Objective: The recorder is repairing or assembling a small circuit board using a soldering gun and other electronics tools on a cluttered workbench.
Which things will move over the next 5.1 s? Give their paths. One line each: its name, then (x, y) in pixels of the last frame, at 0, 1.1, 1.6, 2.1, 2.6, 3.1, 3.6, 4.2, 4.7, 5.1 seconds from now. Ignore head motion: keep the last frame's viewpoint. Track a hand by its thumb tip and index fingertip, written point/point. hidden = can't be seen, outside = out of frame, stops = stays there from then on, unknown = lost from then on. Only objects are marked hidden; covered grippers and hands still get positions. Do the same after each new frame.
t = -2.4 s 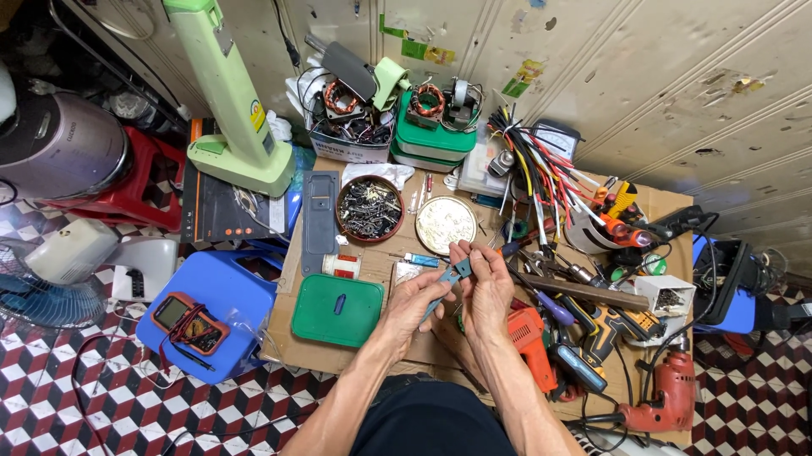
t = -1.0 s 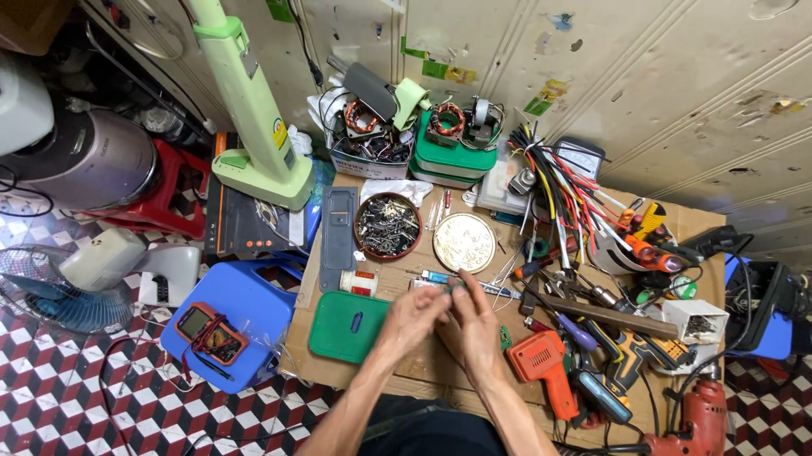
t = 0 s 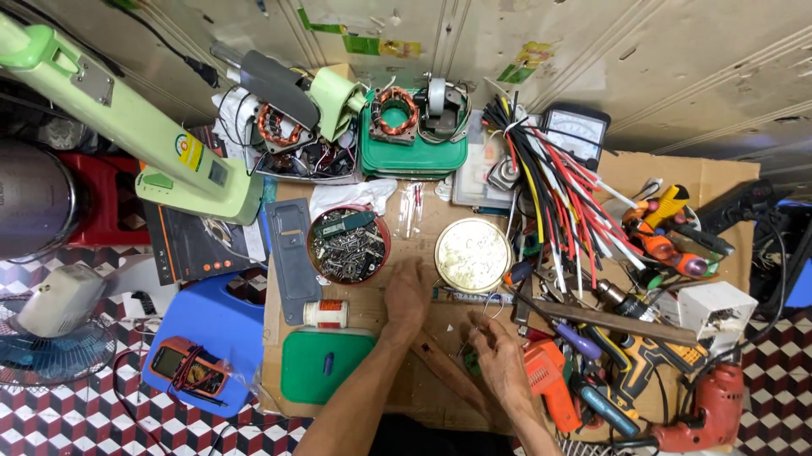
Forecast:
round gold tin lid: (473, 255) (438, 249) (426, 251) (425, 232) stops
left hand: (429, 269)/(421, 267) (412, 264)/(409, 256) (403, 254)/(405, 241) (398, 284)/(389, 277) (404, 267)/(406, 268) (405, 304)/(395, 292) (413, 318)/(412, 308) (428, 373)/(429, 363) (381, 308)/(380, 305) (403, 299)/(386, 299)
right hand: (475, 332)/(473, 316) (424, 300)/(414, 287) (486, 283)/(478, 274) (480, 266)/(477, 275) (489, 284)/(481, 282) (458, 279)/(456, 274) (456, 255)/(455, 243) (459, 290)/(454, 286) (442, 263)/(442, 237) (433, 294)/(437, 288)

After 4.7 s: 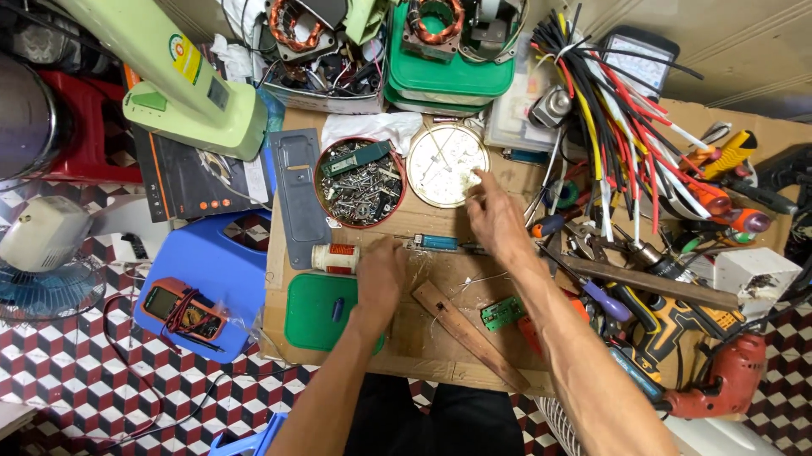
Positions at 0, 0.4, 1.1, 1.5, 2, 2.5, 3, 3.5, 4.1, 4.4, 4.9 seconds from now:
blue lighter: (436, 242) (438, 238) (458, 230) (485, 221) stops
left hand: (400, 248)/(399, 245) (422, 242)/(404, 242) (418, 241)/(404, 247) (384, 207)/(377, 200) (392, 239)/(400, 236) (434, 223)/(431, 219) (462, 246)/(460, 242) (468, 246)/(467, 241) (470, 244)/(471, 235) (467, 244)/(468, 240) (401, 224)/(399, 218)
right hand: (472, 202)/(473, 174) (455, 238)/(459, 232) (472, 235)/(477, 234) (493, 243)/(495, 240) (503, 302)/(500, 291) (505, 315)/(503, 304) (492, 358)/(491, 350) (494, 352)/(492, 347) (494, 349)/(495, 341) (497, 348)/(499, 340) (501, 348)/(505, 340)

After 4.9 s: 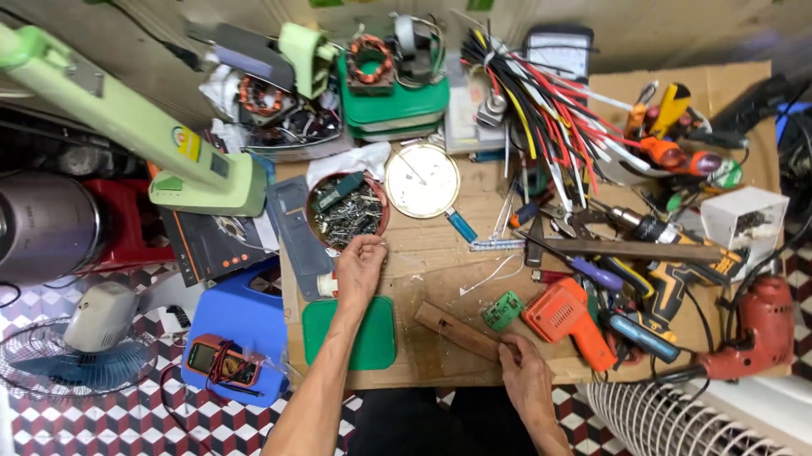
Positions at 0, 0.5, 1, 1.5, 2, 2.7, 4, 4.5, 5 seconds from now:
small green and brown circuit board: (502, 310) (502, 310) (502, 310) (502, 310) (502, 310) (502, 310) (495, 307) (449, 307) (393, 306)
flat wooden strip: (473, 338) (467, 340) (463, 336) (463, 360) (471, 385) (456, 351) (456, 351) (456, 351) (487, 348)
left hand: (386, 247)/(382, 242) (415, 194)/(419, 190) (369, 258)/(375, 270) (418, 365)/(408, 351) (420, 355)/(415, 351) (349, 215)/(348, 213) (349, 214)/(352, 217) (486, 317)/(467, 296) (386, 305)/(394, 296)
right hand: (503, 346)/(507, 338) (497, 355)/(501, 347) (490, 348)/(493, 335) (485, 361)/(497, 341) (482, 363)/(486, 347) (446, 358)/(447, 347) (484, 319)/(502, 329) (484, 344)/(487, 334) (503, 369)/(505, 337)

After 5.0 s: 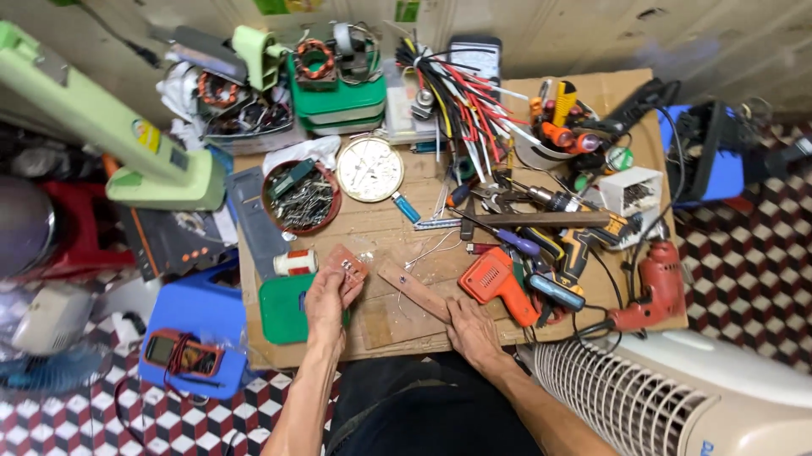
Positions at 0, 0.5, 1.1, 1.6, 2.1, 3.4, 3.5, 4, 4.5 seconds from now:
small green and brown circuit board: (344, 270) (340, 319) (349, 328) (340, 309) (342, 288) (351, 281) (354, 283) (357, 292) (361, 315)
flat wooden strip: (425, 296) (399, 305) stops
left hand: (339, 271)/(346, 264) (334, 324)/(339, 313) (343, 334)/(349, 320) (334, 314)/(343, 304) (333, 291)/(345, 283) (340, 283)/(352, 273) (346, 281)/(358, 274) (346, 289)/(356, 283) (350, 316)/(358, 305)
right hand: (449, 328)/(449, 299) (421, 334)/(418, 304) (408, 272)/(406, 256) (410, 271)/(409, 267) (389, 200)/(384, 204) (437, 238)/(432, 236) (437, 226)/(438, 224) (409, 221)/(412, 219) (436, 208)/(431, 221)

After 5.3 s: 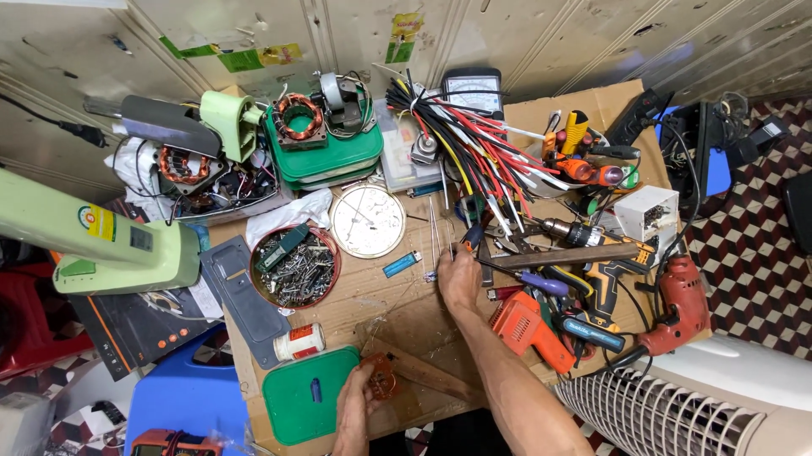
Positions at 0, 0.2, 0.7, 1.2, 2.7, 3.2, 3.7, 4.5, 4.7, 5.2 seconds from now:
cup of screwdrivers and tools: (571, 161) (571, 161) (571, 161) (571, 161) (571, 161) (571, 161) (571, 161) (551, 131) (554, 114) (555, 109)
left hand: (365, 368)/(355, 369) (390, 338)/(389, 344) (390, 327)/(392, 337) (450, 252)/(445, 268) (445, 248)/(446, 244) (561, 237)/(557, 235) (534, 208)/(515, 204) (530, 170)/(506, 144) (530, 148)/(512, 122) (526, 154)/(516, 137)
right hand: (449, 255)/(455, 246) (428, 249)/(431, 248) (410, 239)/(412, 242) (488, 313)/(480, 302) (606, 193)/(602, 180) (600, 189)/(596, 191) (580, 190)/(572, 195) (567, 158)/(573, 116) (564, 152)/(573, 105) (601, 138)/(604, 90)

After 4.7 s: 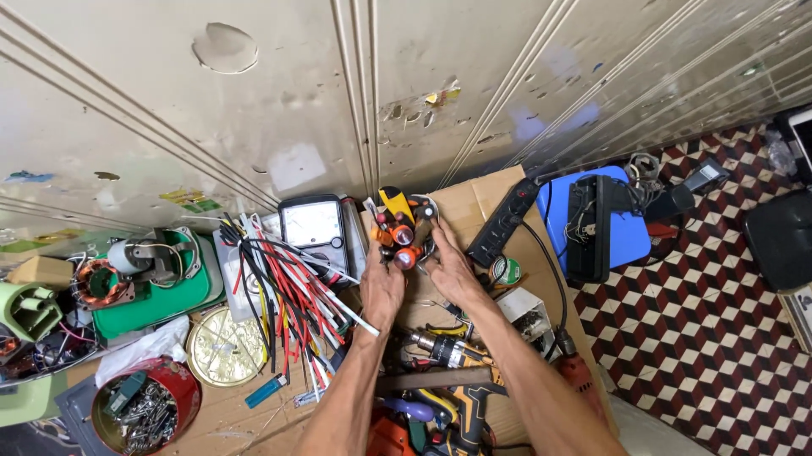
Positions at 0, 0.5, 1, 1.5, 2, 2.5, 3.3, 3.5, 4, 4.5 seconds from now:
small green and brown circuit board: hidden hidden hidden hidden hidden hidden (352, 446) (346, 453) (344, 431) outside
black screwdriver with orange cap: hidden hidden hidden hidden hidden (356, 366) (438, 225) (438, 236) stops
left hand: (395, 263)/(379, 235) (390, 270)/(386, 247) (392, 271)/(388, 242) (380, 350)/(383, 341) (350, 420)/(362, 417) (356, 376)/(344, 372) (326, 429)/(340, 419) (321, 440)/(333, 427) (332, 427)/(331, 414) (317, 413)/(313, 397)
right hand: (430, 264)/(433, 216) (470, 243)/(468, 195) (445, 257)/(436, 230) (449, 330)/(445, 322) (447, 296)/(441, 295) (414, 362)/(404, 351) (422, 234)/(436, 207) (428, 247)/(435, 226) (462, 371)/(466, 350) (433, 394)/(425, 379)

